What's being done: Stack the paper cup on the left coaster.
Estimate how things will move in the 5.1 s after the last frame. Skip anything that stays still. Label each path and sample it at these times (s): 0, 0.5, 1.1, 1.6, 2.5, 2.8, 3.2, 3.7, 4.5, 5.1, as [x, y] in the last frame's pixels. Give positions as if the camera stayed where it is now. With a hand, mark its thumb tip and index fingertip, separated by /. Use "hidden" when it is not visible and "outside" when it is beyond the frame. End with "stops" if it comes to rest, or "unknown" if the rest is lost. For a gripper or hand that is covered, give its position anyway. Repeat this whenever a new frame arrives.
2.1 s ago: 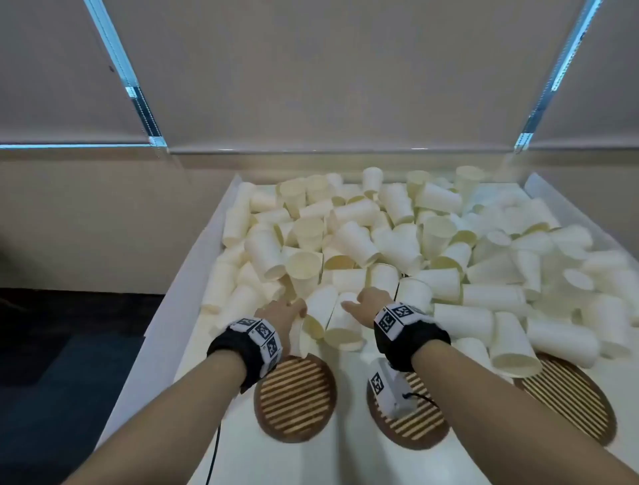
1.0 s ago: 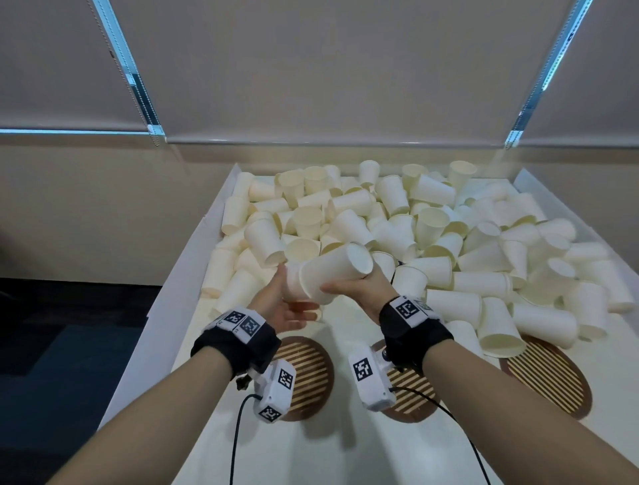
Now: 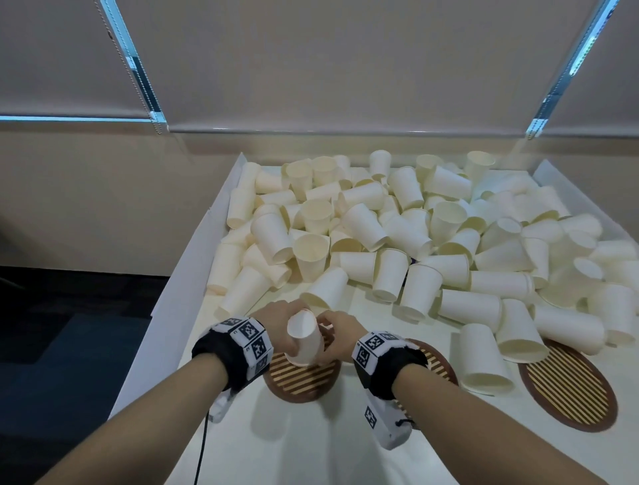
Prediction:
white paper cup: [326, 290] [326, 290] [325, 290] [360, 257] hidden hidden hidden hidden hidden hidden
white paper cup: [310, 256] [310, 256] [315, 257] [302, 239] [419, 294] [429, 351] [439, 361] [430, 341] stops
white paper cup: [419, 291] [419, 291] [419, 291] [419, 291] [419, 291] [419, 291] [419, 291] [419, 291] [441, 284] [499, 291]
white paper cup: [519, 331] [519, 331] [519, 331] [519, 331] [519, 331] [519, 331] [519, 331] [519, 331] [519, 317] [519, 306]
white paper cup: [483, 358] [483, 358] [483, 358] [483, 358] [483, 358] [483, 358] [484, 356] [478, 324] hidden hidden
left hand: [295, 351]/[308, 311] [303, 282]/[312, 277] [313, 265]/[306, 263] [291, 207]/[280, 234] [441, 298]/[421, 260] [431, 358]/[431, 316] [420, 366]/[432, 334] [453, 288]/[426, 277] [471, 248]/[407, 245] [506, 257]/[464, 256]
right hand: [317, 355]/[317, 319] [341, 297]/[349, 294] [315, 292]/[332, 300] [340, 265]/[366, 248] [392, 317]/[404, 276] [440, 352]/[442, 302] [469, 343]/[506, 332] [446, 328]/[468, 326] unknown

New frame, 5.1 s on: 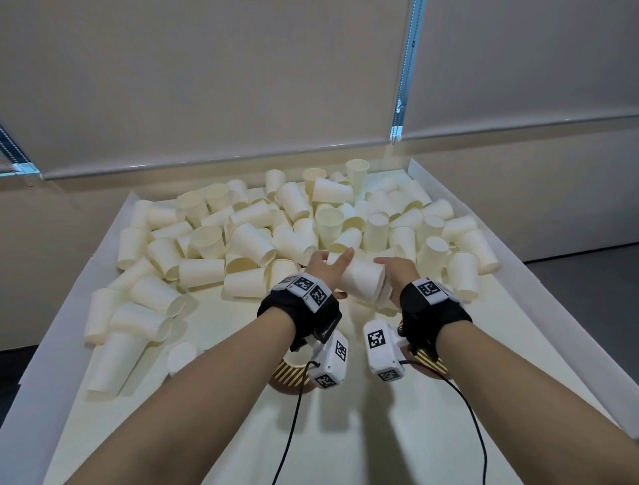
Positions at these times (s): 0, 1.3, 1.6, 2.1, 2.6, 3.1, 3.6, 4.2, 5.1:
white paper cup: [359, 278] [454, 307] [446, 321] [431, 306] stops
white paper cup: hidden [370, 351] [371, 340] [365, 324] [351, 283] [353, 288] [296, 310] [294, 339] [294, 339]
white paper cup: [348, 299] [348, 299] [348, 299] [348, 299] [372, 295] [372, 289] hidden hidden hidden
left hand: [351, 249]/[329, 254] [353, 363]/[372, 327] [365, 356]/[368, 319] [372, 346]/[356, 307] [357, 291]/[335, 268] [355, 266]/[332, 264] [317, 292]/[302, 271] [301, 274]/[292, 280] [293, 297]/[286, 256]
right hand: [376, 262]/[372, 262] [439, 316]/[464, 298] [435, 333]/[451, 312] [408, 286]/[433, 271] [384, 298]/[402, 275] [361, 265]/[355, 271] [330, 295]/[332, 303] [332, 283]/[330, 276] [330, 263]/[333, 274]

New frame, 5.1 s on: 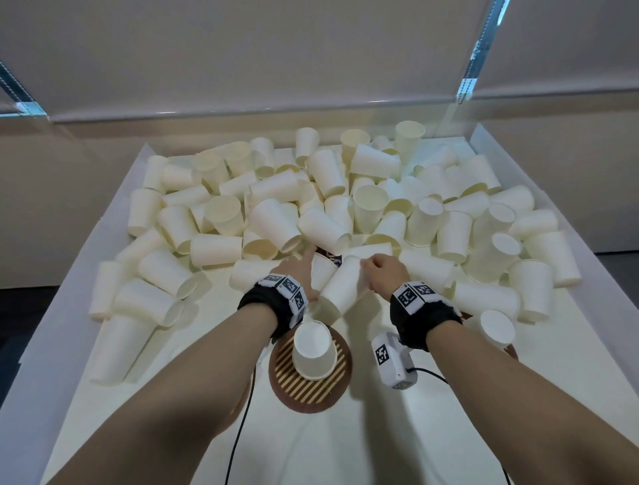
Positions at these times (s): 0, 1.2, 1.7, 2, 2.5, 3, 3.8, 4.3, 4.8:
white paper cup: [341, 289] [352, 277] [332, 298] [315, 330] hidden hidden hidden hidden hidden
white paper cup: [319, 272] [287, 250] [304, 260] [313, 300] [315, 357] stops
white paper cup: [253, 275] hidden hidden hidden hidden hidden [286, 305] [317, 279] [181, 309]
white paper cup: [369, 253] [369, 253] [369, 253] [369, 253] [369, 253] [365, 261] [343, 268] [351, 278] hidden
left hand: [318, 293]/[313, 242] [289, 253]/[273, 218] [302, 269]/[286, 228] [324, 304]/[310, 262] [285, 340]/[306, 293] [252, 307]/[240, 291] [275, 323]/[271, 294] [308, 298]/[304, 256] [202, 274]/[191, 255]
right hand: [366, 260]/[370, 275] [383, 287]/[378, 286] [361, 311]/[347, 314] [333, 289]/[319, 295] [338, 298]/[335, 301] [371, 275]/[392, 258] [353, 275]/[369, 272] [348, 264]/[346, 266] [233, 292]/[239, 300]

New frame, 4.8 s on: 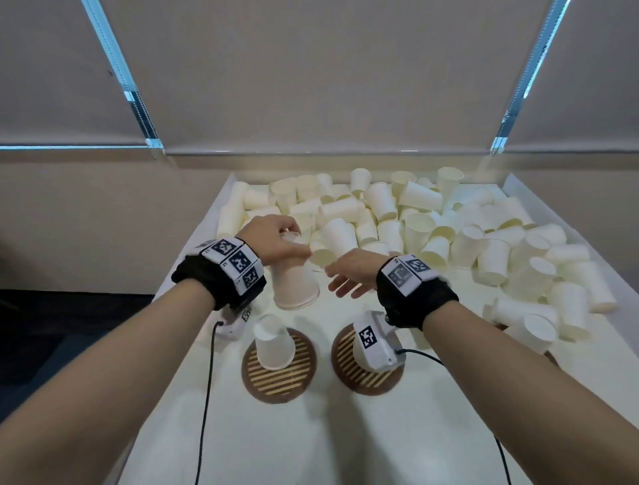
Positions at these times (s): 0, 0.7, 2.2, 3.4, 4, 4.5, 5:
white paper cup: [294, 275] [279, 324] [278, 320] [278, 320] [278, 320] hidden hidden
white paper cup: [216, 314] [216, 314] [218, 326] [245, 210] [268, 269] [281, 321] [281, 321]
white paper cup: [234, 287] [234, 287] [260, 244] [306, 230] hidden hidden hidden
white paper cup: [247, 268] [247, 268] [247, 268] [247, 268] [247, 268] [248, 269] [268, 270]
left hand: [312, 250]/[301, 239] [297, 326]/[284, 298] [226, 314]/[181, 316] [274, 218]/[254, 219] [293, 294]/[272, 267] [237, 283]/[243, 273] [255, 247]/[252, 262]
right hand: [327, 270]/[327, 279] [297, 269]/[297, 277] [274, 218]/[271, 229] [329, 222]/[319, 227] [296, 261]/[300, 280] [293, 258]/[294, 263] [280, 265]/[295, 255]

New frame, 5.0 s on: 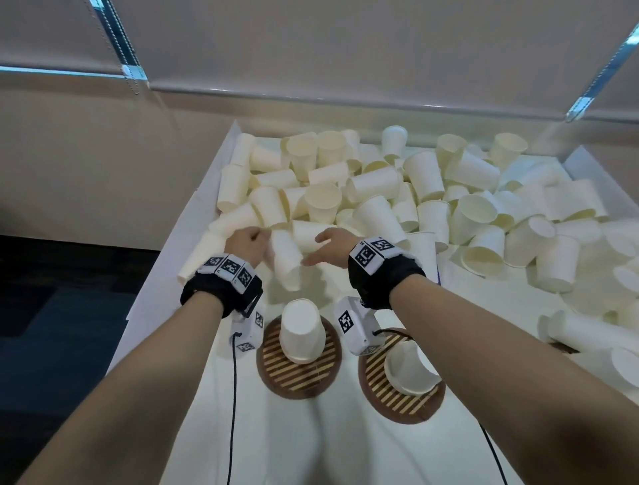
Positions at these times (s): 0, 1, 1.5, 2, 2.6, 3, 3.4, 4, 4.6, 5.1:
white paper cup: [285, 258] [273, 239] [278, 242] [290, 276] [304, 336] [306, 330] stops
white paper cup: [310, 236] [324, 196] [326, 202] hidden hidden hidden hidden hidden hidden hidden
white paper cup: hidden hidden [301, 257] [301, 257] [301, 257] [301, 257] [295, 245] [305, 229] [323, 250] [273, 231]
white paper cup: hidden hidden hidden [395, 337] [395, 337] [369, 307] [364, 258] [359, 257] [355, 223] [379, 281]
left hand: [268, 228]/[265, 249] [288, 256]/[274, 215] [283, 259]/[282, 213] [293, 257]/[283, 242] [322, 353]/[324, 302] [295, 247]/[285, 249] [285, 246]/[289, 243] [302, 165]/[325, 208] [333, 235]/[318, 232] [253, 203]/[245, 217]
right hand: [303, 260]/[319, 243] [286, 219]/[313, 201] [322, 187]/[338, 184] [340, 216]/[327, 256] [350, 285]/[364, 292] [336, 276]/[360, 277] [375, 229]/[367, 230] [329, 198]/[326, 218] [357, 199]/[356, 209] [381, 229]/[377, 224]

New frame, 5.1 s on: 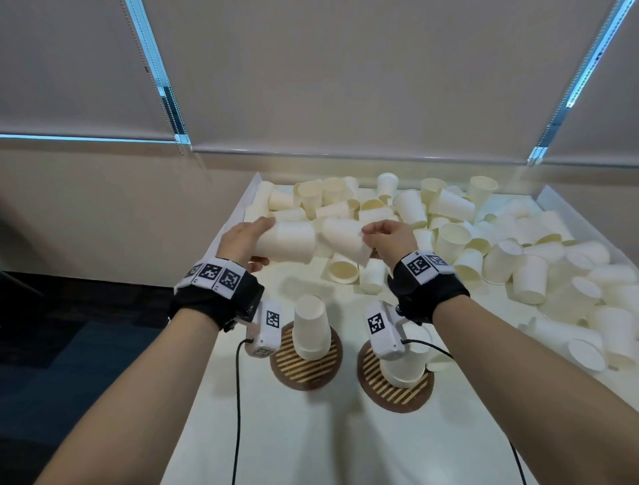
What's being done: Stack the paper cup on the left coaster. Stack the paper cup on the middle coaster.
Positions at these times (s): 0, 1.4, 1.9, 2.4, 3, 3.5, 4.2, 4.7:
white paper cup: [404, 360] [404, 360] [404, 360] [404, 360] [404, 360] [404, 360] [395, 340] [392, 330]
white paper cup: [287, 242] [296, 322] [296, 322] [296, 322] [296, 322] hidden hidden hidden
white paper cup: [326, 233] [326, 233] [316, 232] [299, 227] [331, 238] [300, 324] [302, 299] [291, 283]
white paper cup: [343, 267] [343, 267] [345, 267] [334, 226] [346, 249] hidden hidden hidden
round striped wooden coaster: [307, 355] [307, 355] [307, 355] [307, 355] [307, 355] [305, 353] [308, 329] [320, 333]
left hand: [274, 219]/[268, 230] [314, 240]/[311, 241] [315, 250]/[314, 246] [296, 253]/[293, 214] [337, 247]/[328, 219] [317, 314]/[309, 289] [323, 293]/[293, 267] [369, 278]/[376, 260]
right hand: [367, 240]/[362, 234] [335, 258]/[338, 256] [333, 249]/[339, 253] [358, 214]/[347, 211] [356, 232]/[346, 217] [370, 290]/[385, 281] [402, 334]/[385, 316] [413, 270]/[416, 251]

